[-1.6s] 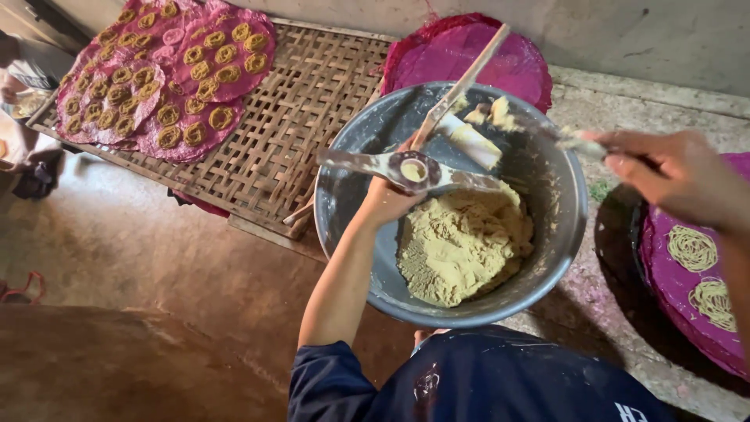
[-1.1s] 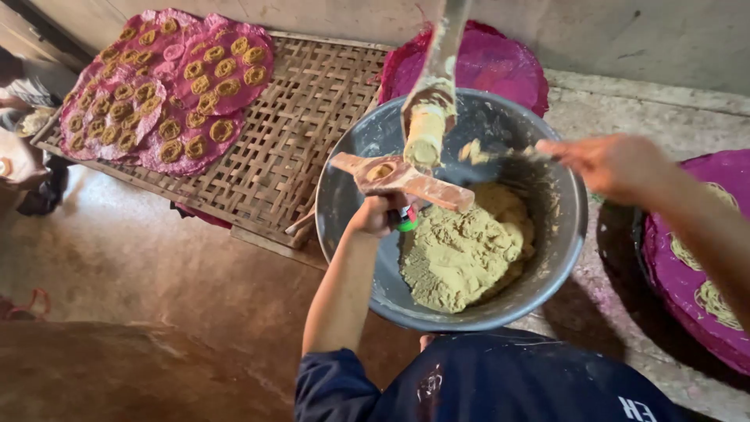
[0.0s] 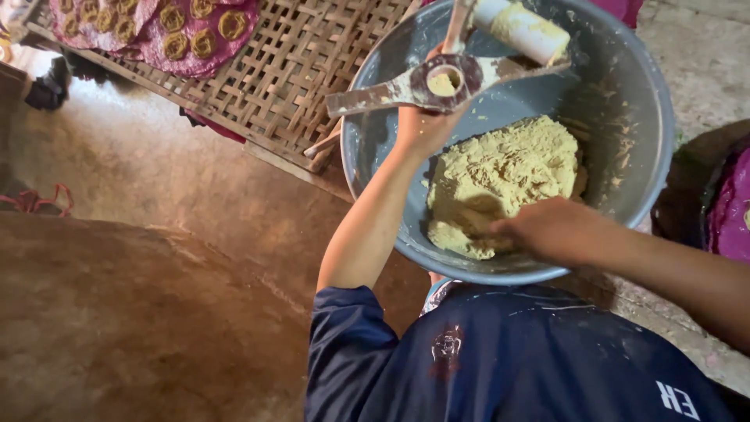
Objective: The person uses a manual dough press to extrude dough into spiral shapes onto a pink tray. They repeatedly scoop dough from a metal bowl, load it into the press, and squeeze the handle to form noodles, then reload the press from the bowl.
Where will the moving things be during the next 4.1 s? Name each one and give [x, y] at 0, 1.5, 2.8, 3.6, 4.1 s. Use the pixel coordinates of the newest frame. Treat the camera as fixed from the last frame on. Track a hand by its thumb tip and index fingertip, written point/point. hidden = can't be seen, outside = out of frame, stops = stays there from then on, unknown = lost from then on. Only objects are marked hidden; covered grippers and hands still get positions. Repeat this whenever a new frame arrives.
wooden hand dough press: [445, 80] [469, 120] [464, 99] outside outside
metal spoon: [483, 223] [548, 133] [501, 138] [433, 182] [433, 182]
left hand: [474, 91]/[449, 43] [493, 146]/[481, 76] [467, 111]/[436, 35] [743, 292]/outside outside
right hand: [512, 238]/[506, 236] [644, 152]/[624, 140] [529, 170]/[527, 136] outside outside

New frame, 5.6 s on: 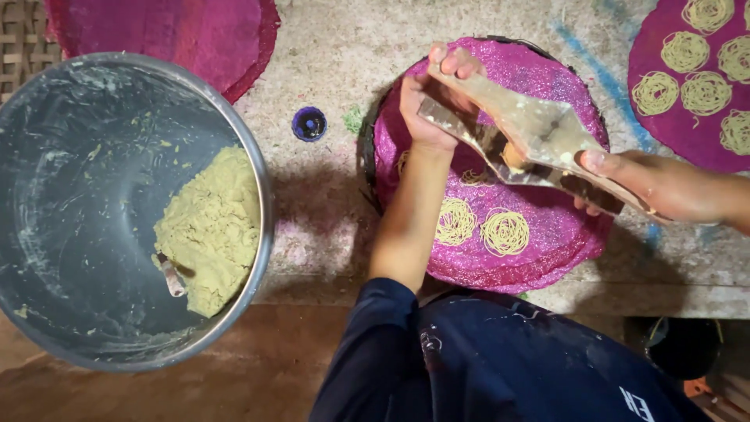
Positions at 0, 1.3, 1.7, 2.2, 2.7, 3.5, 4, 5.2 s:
wooden hand dough press: [527, 143] [532, 125] [566, 110] [643, 131] [663, 143] [593, 199] [596, 174] [607, 144]
left hand: [418, 75]/[432, 63] [448, 94]/[469, 95] [458, 176]/[462, 144] [500, 165]/[496, 157] [499, 154]/[498, 151] [499, 94]/[573, 68] [511, 85]/[528, 88] [520, 57]/[563, 64]
right hand: [581, 159]/[580, 202] [591, 146]/[574, 179] [633, 137]/[595, 169] [726, 193]/[642, 188] outside/[656, 190] [651, 212]/[615, 234] [645, 195]/[640, 241] [656, 174]/[657, 211]

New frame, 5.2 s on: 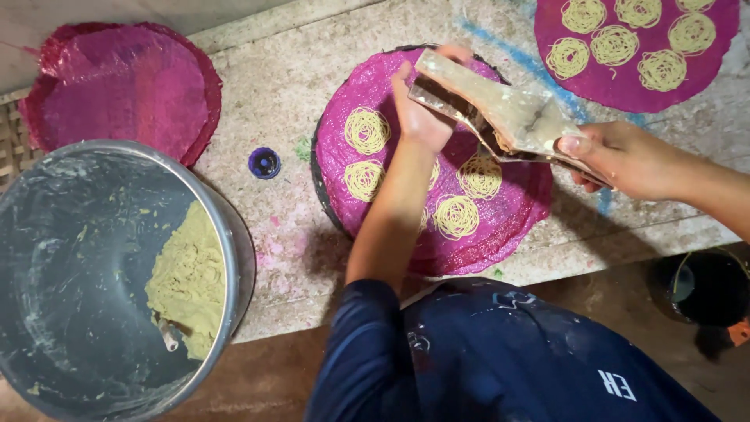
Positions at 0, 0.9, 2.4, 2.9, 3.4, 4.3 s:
wooden hand dough press: [512, 123] [454, 205] [632, 146] [646, 159] [626, 161] [497, 167]
round pink tray with black rim: [434, 161] [434, 161] [417, 162] [440, 135] [441, 141] [441, 141]
left hand: [416, 68]/[454, 65] [466, 225]/[467, 205] [341, 228]/[330, 204] [332, 141]/[325, 123] [428, 206]/[428, 197] [377, 101]/[417, 91]
right hand: [559, 139]/[579, 173] [541, 255]/[540, 188] [676, 212]/[589, 192] [686, 226]/[596, 197] [665, 227]/[583, 203] [544, 174]/[534, 209]

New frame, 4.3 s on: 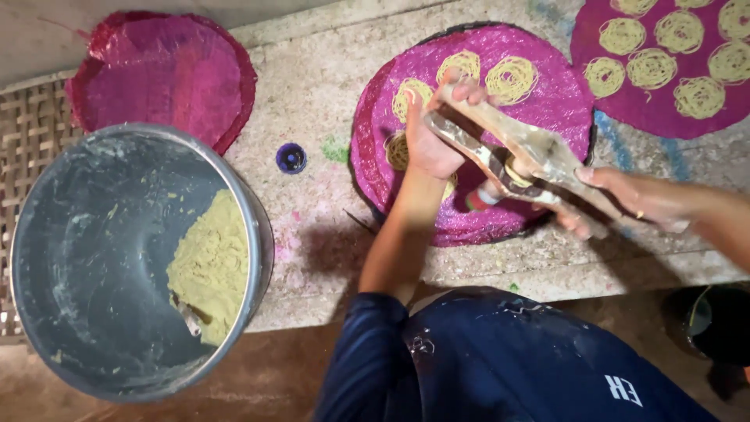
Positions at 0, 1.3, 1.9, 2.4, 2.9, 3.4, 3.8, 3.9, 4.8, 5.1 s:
wooden hand dough press: [527, 162] [516, 127] [511, 107] [542, 108] [528, 91] [532, 82] [543, 65] [540, 67] [484, 176] [472, 390]
left hand: [413, 87]/[454, 79] [409, 72]/[427, 79] [472, 144]/[478, 111] [457, 36]/[472, 41] [451, 32]/[459, 53] [452, 16]/[458, 40] [438, 11]/[467, 16] [429, 21]/[473, 22] [479, 212]/[485, 175] [438, 375]/[449, 337]
right hand: [575, 173]/[561, 209] [556, 132]/[580, 172] [559, 120]/[573, 149] [587, 111]/[594, 159] [577, 100]/[581, 122] [583, 87]/[595, 127] [592, 72]/[599, 82] [592, 74]/[597, 79] [597, 249]/[604, 174] [543, 421]/[537, 365]

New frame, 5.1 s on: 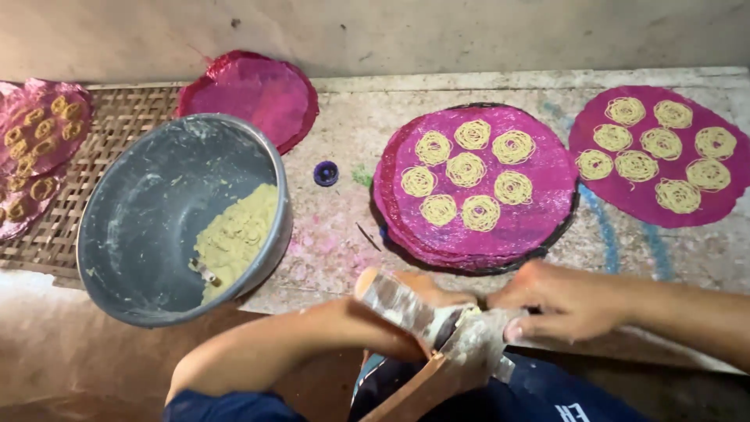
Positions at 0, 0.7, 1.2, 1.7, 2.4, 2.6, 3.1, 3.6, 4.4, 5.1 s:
wooden hand dough press: [457, 334] [200, 243] [146, 278] [150, 274] [186, 256] [206, 240] [197, 235] [140, 227] [142, 208] [360, 291]
metal spoon: [206, 275] [222, 280] [231, 283] [265, 295] [275, 227] [246, 230] [236, 235] [240, 240] [253, 260] [199, 281]
left hand: [431, 325]/[446, 301] [206, 282]/[220, 269] [167, 270]/[146, 254] [169, 264]/[145, 246] [204, 259]/[179, 228] [223, 252]/[209, 222] [209, 243]/[194, 215] [159, 222]/[129, 205] [156, 234]/[151, 217] [373, 298]/[386, 269]
right hand: [509, 334]/[514, 323] [242, 173]/[212, 167] [248, 294]/[254, 291] [268, 302]/[274, 301] [273, 224]/[264, 219] [238, 230]/[226, 220] [220, 232]/[205, 220] [197, 255]/[170, 232] [219, 257]/[208, 241] [391, 317]/[380, 292]

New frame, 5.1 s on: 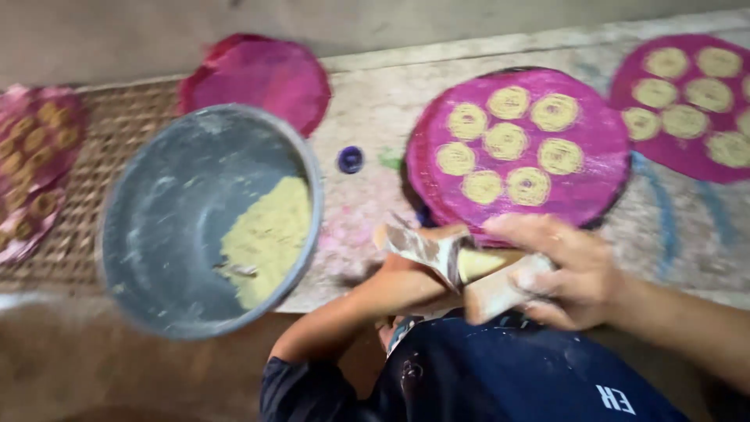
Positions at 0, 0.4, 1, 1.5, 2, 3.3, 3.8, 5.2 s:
wooden hand dough press: [469, 267] [558, 246] [721, 160] [605, 172] [522, 187] [516, 174] [524, 171] [636, 184]
round pink tray with black rim: [518, 152] [518, 152] [506, 177] [513, 175] [518, 158] stops
left hand: [477, 274]/[485, 241] [571, 265]/[579, 233] [452, 242]/[422, 224] [436, 154]/[426, 134] [431, 139]/[452, 143] [424, 135]/[446, 140] [436, 130]/[458, 134] [480, 208]/[485, 197]
right hand: [520, 294]/[515, 267] [616, 265]/[587, 234] outside/[684, 202] [658, 204]/[620, 231] [564, 200]/[579, 240] [553, 181]/[577, 213] [563, 180]/[589, 213] [692, 202]/[645, 231]

